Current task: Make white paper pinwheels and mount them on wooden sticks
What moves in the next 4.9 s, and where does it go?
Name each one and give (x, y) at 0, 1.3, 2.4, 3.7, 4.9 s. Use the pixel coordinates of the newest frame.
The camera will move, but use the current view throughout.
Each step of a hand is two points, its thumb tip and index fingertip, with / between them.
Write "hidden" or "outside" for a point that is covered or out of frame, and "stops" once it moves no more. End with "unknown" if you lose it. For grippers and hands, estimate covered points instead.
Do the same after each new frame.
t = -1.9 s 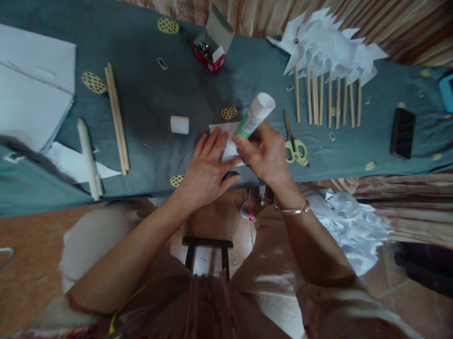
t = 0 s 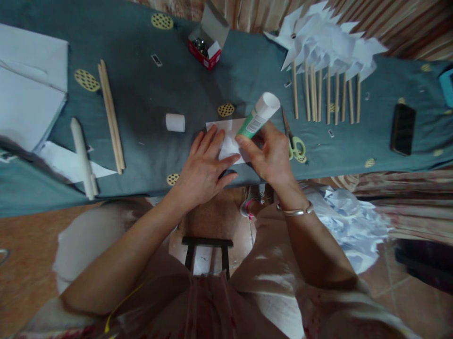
green and white glue stick: (258, 118) (249, 122) (300, 104) (246, 117) (234, 122)
white glue stick cap: (175, 122) (175, 122) (175, 122) (193, 127) (200, 132)
slit white paper square: (227, 140) (227, 140) (238, 143) (231, 149) (231, 149)
left hand: (236, 176)/(240, 159) (236, 175)/(239, 158) (233, 172)/(239, 147) (197, 133)/(198, 113) (207, 138)/(205, 123)
right hand: (236, 137)/(244, 137) (231, 139)/(238, 137) (283, 103)/(281, 111) (248, 110)/(248, 116) (232, 116)/(230, 125)

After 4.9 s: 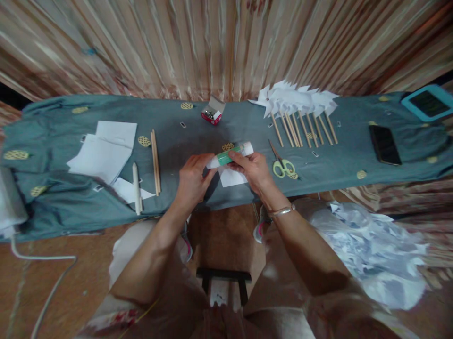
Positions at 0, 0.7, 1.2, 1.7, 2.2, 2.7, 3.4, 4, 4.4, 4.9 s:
green and white glue stick: (234, 154) (199, 148) stops
white glue stick cap: (212, 163) (184, 161) stops
slit white paper square: (233, 172) (235, 169) (234, 167) (235, 166) (244, 177) stops
left hand: (217, 167)/(215, 157) (195, 160)/(192, 153) (235, 188)/(234, 177) (238, 182)/(238, 180) (235, 190)/(237, 190) (244, 194)/(244, 193) (243, 193)/(246, 189) stops
right hand: (230, 152)/(231, 156) (245, 160)/(243, 158) (252, 175)/(243, 169) (253, 183)/(246, 170) (251, 191)/(248, 187) (248, 192)/(246, 193) (248, 189)/(247, 189) stops

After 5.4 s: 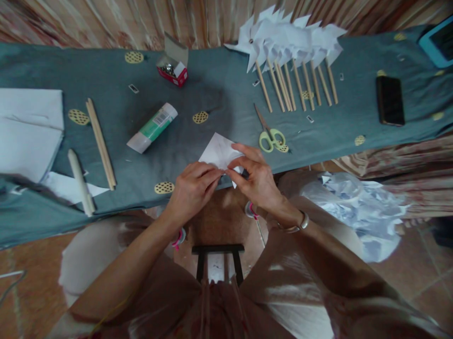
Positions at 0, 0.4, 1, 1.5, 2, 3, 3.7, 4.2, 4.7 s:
right hand: (225, 170)/(229, 172) (226, 171)/(226, 167) (224, 173)/(228, 172) (226, 170)/(227, 168) (226, 166)/(229, 167) (230, 170)/(231, 171) (228, 173)/(227, 173) (233, 170)/(226, 168) (233, 169)/(222, 164)

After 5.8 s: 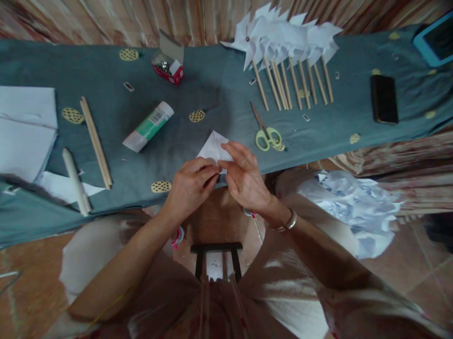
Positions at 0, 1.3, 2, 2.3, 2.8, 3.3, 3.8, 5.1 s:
green and white glue stick: (151, 124) (151, 124) (151, 124) (151, 126) (155, 125) (195, 123) (227, 121) (224, 126)
white glue stick cap: (133, 142) (133, 142) (133, 142) (136, 144) (136, 142) (164, 147) hidden hidden
slit white paper square: (218, 155) (196, 149) (196, 148) (194, 148) (189, 147) (181, 146) (181, 146) (179, 142)
left hand: (217, 175)/(221, 173) (179, 159)/(183, 154) (168, 149)/(169, 139) (154, 152)/(133, 128) (141, 142)/(137, 134) (167, 144)/(170, 140) (175, 160)/(177, 143) (193, 161)/(194, 148)
right hand: (228, 173)/(216, 168) (219, 162)/(208, 153) (216, 155)/(206, 148) (208, 149)/(198, 141) (183, 143)/(176, 136) (176, 122)/(187, 135) (206, 130)/(216, 135) (200, 139)/(208, 139)

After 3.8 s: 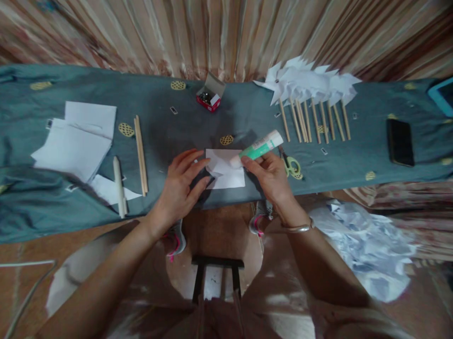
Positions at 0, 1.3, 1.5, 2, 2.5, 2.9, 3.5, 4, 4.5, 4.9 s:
green and white glue stick: (258, 150) (253, 153) (254, 155) (255, 154) (251, 151) (246, 147) (241, 149) (240, 153) (245, 152) (246, 148)
slit white paper square: (225, 169) (220, 166) (217, 162) (221, 162) (220, 166) stops
left hand: (208, 178)/(211, 163) (222, 179)/(222, 168) (228, 179)/(224, 158) (225, 173)/(222, 153) (228, 185)/(232, 176) (230, 189)/(232, 177) (231, 190)/(231, 178) (230, 190)/(231, 183) stops
right hand: (241, 158)/(246, 161) (231, 162)/(237, 162) (236, 162)/(243, 158) (243, 156)/(244, 159) (231, 160)/(240, 162) (225, 161)/(237, 160) (223, 163)/(232, 161) (224, 168)/(231, 165) (228, 167)/(237, 165) (228, 164)/(237, 162)

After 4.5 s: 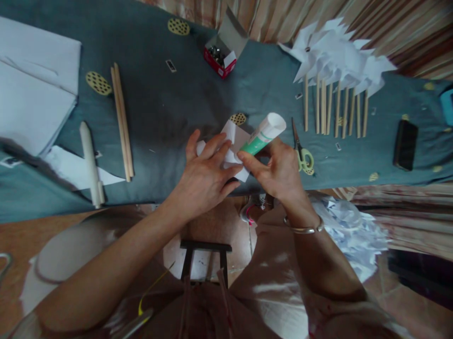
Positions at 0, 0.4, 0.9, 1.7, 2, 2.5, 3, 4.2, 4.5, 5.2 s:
green and white glue stick: (261, 137) (262, 132) (269, 130) (261, 128) (262, 131) (300, 127) (280, 133) (248, 137) (243, 138) (205, 116)
white glue stick cap: (201, 147) (201, 147) (201, 147) (201, 147) (201, 147) (201, 147) (195, 147) (208, 144) (205, 144) (176, 132)
slit white paper square: (232, 151) (233, 150) (235, 150) (234, 152) (235, 151) (242, 150) (239, 155) stops
left hand: (238, 181)/(239, 170) (237, 182)/(239, 171) (238, 182)/(238, 170) (240, 181)/(240, 172) (240, 182)/(240, 173) (239, 177)/(240, 161) (200, 154)/(206, 140) (214, 152)/(214, 133) (213, 153)/(212, 136) (192, 135)/(185, 120)
right hand: (239, 153)/(249, 152) (240, 149)/(250, 148) (244, 142)/(252, 146) (237, 143)/(247, 144) (239, 147)/(250, 149) (293, 123)/(284, 130) (280, 124)/(269, 132) (246, 140)/(248, 139) (241, 142)/(243, 141) (250, 132)/(250, 120)

